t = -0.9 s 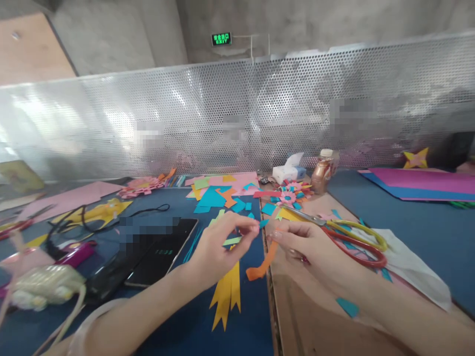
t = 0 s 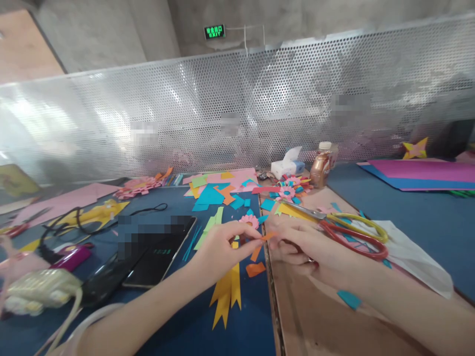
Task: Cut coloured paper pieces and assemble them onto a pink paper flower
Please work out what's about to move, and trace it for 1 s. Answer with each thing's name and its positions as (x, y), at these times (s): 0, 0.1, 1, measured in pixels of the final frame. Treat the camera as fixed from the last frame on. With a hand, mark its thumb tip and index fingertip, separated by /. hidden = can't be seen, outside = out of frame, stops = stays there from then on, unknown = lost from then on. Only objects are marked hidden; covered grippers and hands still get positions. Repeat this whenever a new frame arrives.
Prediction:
right hand: (270, 227)/(278, 243) (267, 234)/(278, 244) (263, 245)/(265, 252)

